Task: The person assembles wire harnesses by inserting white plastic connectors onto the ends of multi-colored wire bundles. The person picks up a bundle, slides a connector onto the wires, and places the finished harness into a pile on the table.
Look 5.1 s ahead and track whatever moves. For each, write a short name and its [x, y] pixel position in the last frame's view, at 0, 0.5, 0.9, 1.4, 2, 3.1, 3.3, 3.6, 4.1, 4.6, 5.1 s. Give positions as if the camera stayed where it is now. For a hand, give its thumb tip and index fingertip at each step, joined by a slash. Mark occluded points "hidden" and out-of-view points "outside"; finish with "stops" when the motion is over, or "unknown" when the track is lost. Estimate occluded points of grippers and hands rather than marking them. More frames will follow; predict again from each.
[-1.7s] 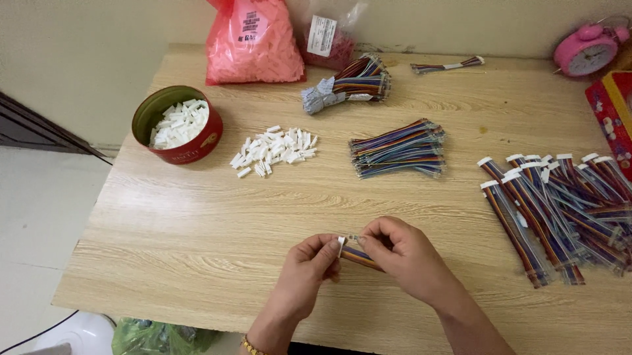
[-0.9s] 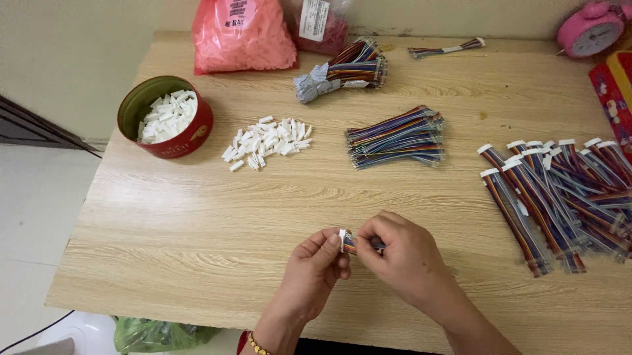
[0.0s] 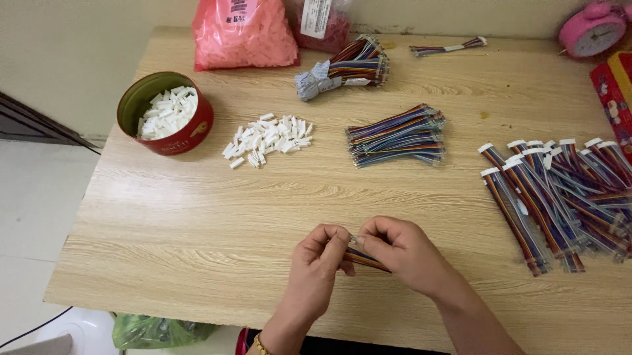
multicolored wire harness with white connector: [385, 265] [384, 265] [387, 260] [389, 257] [391, 257] [403, 260] [405, 260] [402, 258] stops

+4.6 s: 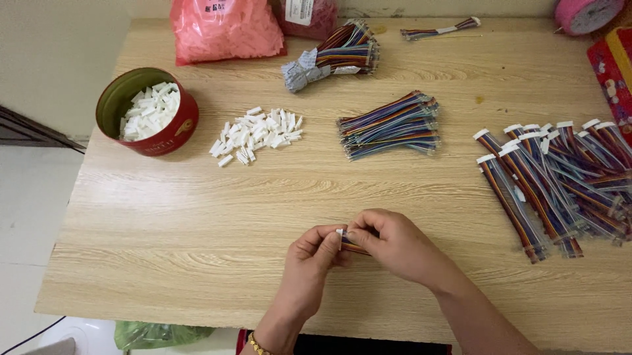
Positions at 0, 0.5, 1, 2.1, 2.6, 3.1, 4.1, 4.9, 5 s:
multicolored wire harness with white connector: [389, 254] [392, 254] [532, 198] [527, 207] stops
multicolored wire bundle: hidden hidden hidden [426, 72] [337, 208] [318, 208] [310, 204] [340, 220] [339, 218]
left hand: [337, 236]/[348, 233] [340, 239]/[350, 240] [319, 235]/[322, 218] [338, 256]/[342, 244] [364, 227]/[369, 218] [341, 217]/[351, 226] [334, 213]/[340, 221] [302, 205]/[309, 220] [307, 207]/[314, 222]
right hand: [350, 234]/[356, 240] [350, 239]/[359, 241] [475, 168]/[481, 158] [464, 86]/[466, 75] [393, 220]/[385, 209] [371, 223]/[364, 211] [359, 230]/[359, 202] [382, 231]/[389, 202] [377, 225]/[386, 195]

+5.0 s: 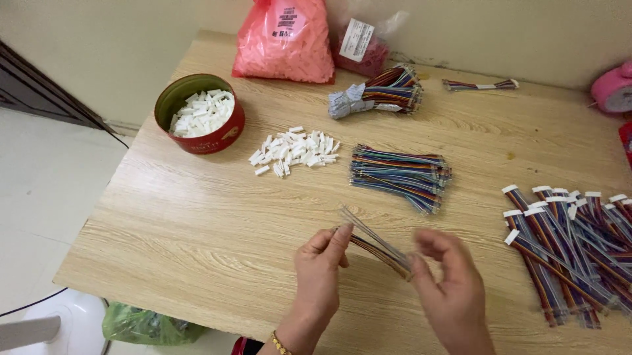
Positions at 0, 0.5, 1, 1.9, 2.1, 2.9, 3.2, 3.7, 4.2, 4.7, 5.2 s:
multicolored wire bundle: [375, 247] [388, 257] [403, 263] [406, 268] [406, 269] [408, 269] [409, 269] [407, 269] [410, 270] [409, 269] [411, 263]
left hand: [347, 230]/[350, 245] [361, 242]/[366, 249] [372, 250]/[377, 244] [365, 250]/[372, 246] [366, 249]/[376, 248] [365, 249]/[369, 248] [365, 251]/[370, 249] [364, 250]/[365, 250] [363, 247]/[372, 246] [366, 251]/[370, 257] [361, 243]/[363, 248]
right hand: [410, 260]/[424, 233] [376, 251]/[376, 231] [377, 259]/[368, 257] [376, 262]/[368, 264] [377, 262]/[369, 266] [377, 255]/[369, 253] [380, 253]/[371, 258] [375, 255]/[369, 262] [376, 257]/[369, 262] [376, 265]/[370, 272] [382, 257]/[380, 262]

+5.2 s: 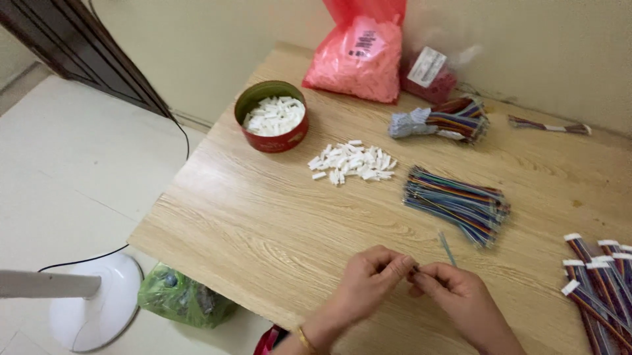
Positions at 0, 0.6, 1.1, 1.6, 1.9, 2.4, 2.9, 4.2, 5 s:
multicolored wire bundle: [451, 292] [455, 289] [445, 299] [445, 298] [447, 300] [451, 301] [454, 305] [460, 307] [467, 309]
white plastic connector: [319, 176] [311, 160] [380, 245] [395, 262] [396, 262] [397, 262] [400, 266] [405, 270] [405, 268]
left hand: [404, 259]/[404, 265] [319, 173]/[317, 169] [376, 251]/[379, 244] [390, 265]/[394, 257] [385, 256]/[395, 256] [390, 264]/[399, 252] [391, 267]/[401, 256] [395, 271]/[404, 259] [396, 267]/[406, 256]
right hand: [419, 280]/[415, 284] [426, 277]/[421, 279] [415, 279]/[408, 287] [414, 282]/[407, 287] [418, 282]/[408, 287] [414, 285]/[415, 295] [415, 287]/[417, 299] [421, 287]/[421, 297] [419, 288]/[424, 296]

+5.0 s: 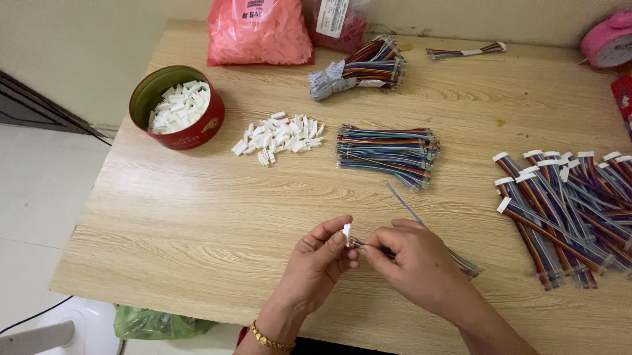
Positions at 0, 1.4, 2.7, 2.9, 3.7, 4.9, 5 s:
right hand: [364, 249]/[371, 254] [371, 249]/[374, 257] [363, 249]/[371, 254] [370, 246]/[371, 254] [367, 246]/[360, 245] [363, 243]/[365, 248] [362, 244]/[366, 247]

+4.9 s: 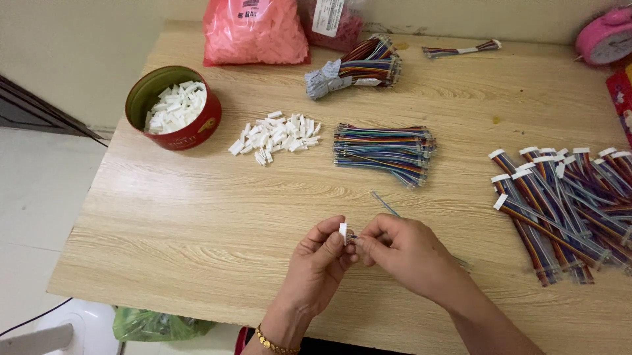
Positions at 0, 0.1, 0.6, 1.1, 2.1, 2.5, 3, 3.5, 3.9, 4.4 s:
multicolored wire bundle: [407, 250] [408, 251] [407, 250] [410, 250] [421, 249] [410, 248] [417, 246] [410, 245] stops
left hand: [335, 235]/[341, 220] [337, 237]/[342, 222] [340, 235]/[344, 222] [345, 239]/[348, 222] [352, 242]/[358, 229] [343, 239]/[349, 227] [351, 242]/[356, 230] [340, 234]/[349, 223] [345, 237]/[351, 227] [343, 235]/[352, 228]

